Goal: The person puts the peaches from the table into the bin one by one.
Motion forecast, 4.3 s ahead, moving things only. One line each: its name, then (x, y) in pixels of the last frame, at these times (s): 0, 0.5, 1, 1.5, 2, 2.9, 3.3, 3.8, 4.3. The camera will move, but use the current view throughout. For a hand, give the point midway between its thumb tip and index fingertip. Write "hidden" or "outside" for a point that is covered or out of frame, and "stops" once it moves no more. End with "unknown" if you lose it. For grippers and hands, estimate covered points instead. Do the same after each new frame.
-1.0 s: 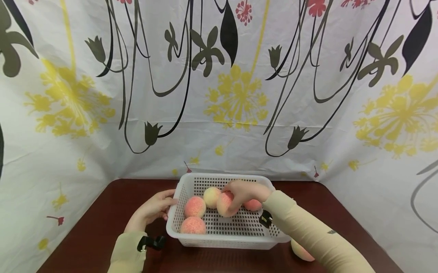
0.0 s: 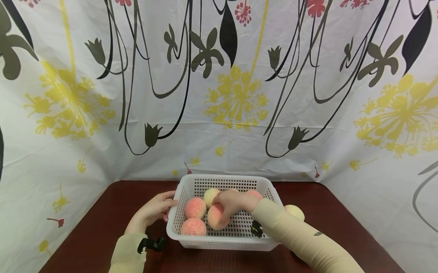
right hand: (219, 218) (217, 219) (216, 220) (215, 219) (215, 216) (282, 183) (292, 205) (290, 211) (290, 215)

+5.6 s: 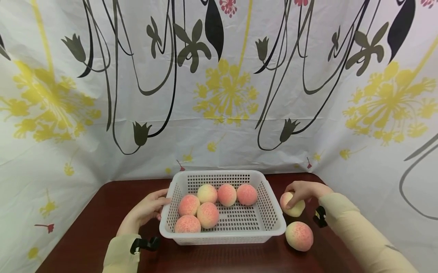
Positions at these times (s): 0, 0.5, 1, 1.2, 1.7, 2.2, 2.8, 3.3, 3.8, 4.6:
mostly yellow peach: (292, 204) (294, 192) (287, 182) (281, 181) (264, 183) (252, 192) (243, 203) (238, 211) (235, 216) (230, 221)
right hand: (290, 203) (292, 192) (285, 182) (278, 181) (261, 183) (250, 192) (239, 203) (235, 209) (235, 216) (230, 222)

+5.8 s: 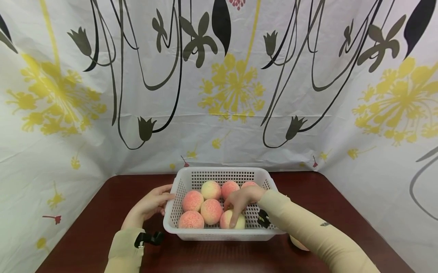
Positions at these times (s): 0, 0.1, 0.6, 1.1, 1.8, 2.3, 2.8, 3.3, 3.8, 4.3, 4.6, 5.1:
pink and yellow peach: (298, 243) (298, 243) (298, 243) (298, 243) (298, 243) (305, 238) (306, 239) (307, 238) (313, 215) (309, 207) (302, 200) (279, 193)
right hand: (232, 221) (232, 221) (230, 219) (256, 189) (298, 217) (301, 233) (302, 238) (303, 235) (307, 211) (304, 203) (297, 196) (276, 190)

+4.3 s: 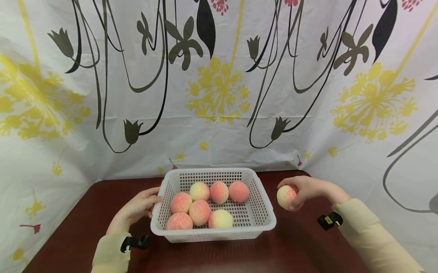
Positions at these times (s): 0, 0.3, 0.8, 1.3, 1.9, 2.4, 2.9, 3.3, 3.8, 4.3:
pink and yellow peach: (289, 197) (283, 190) (261, 185) (244, 193) (242, 200) (241, 204) (239, 206) (240, 206) (239, 209) hidden
right hand: (289, 199) (283, 192) (262, 187) (245, 196) (242, 205) (243, 207) (241, 208) (242, 210) (241, 214) unknown

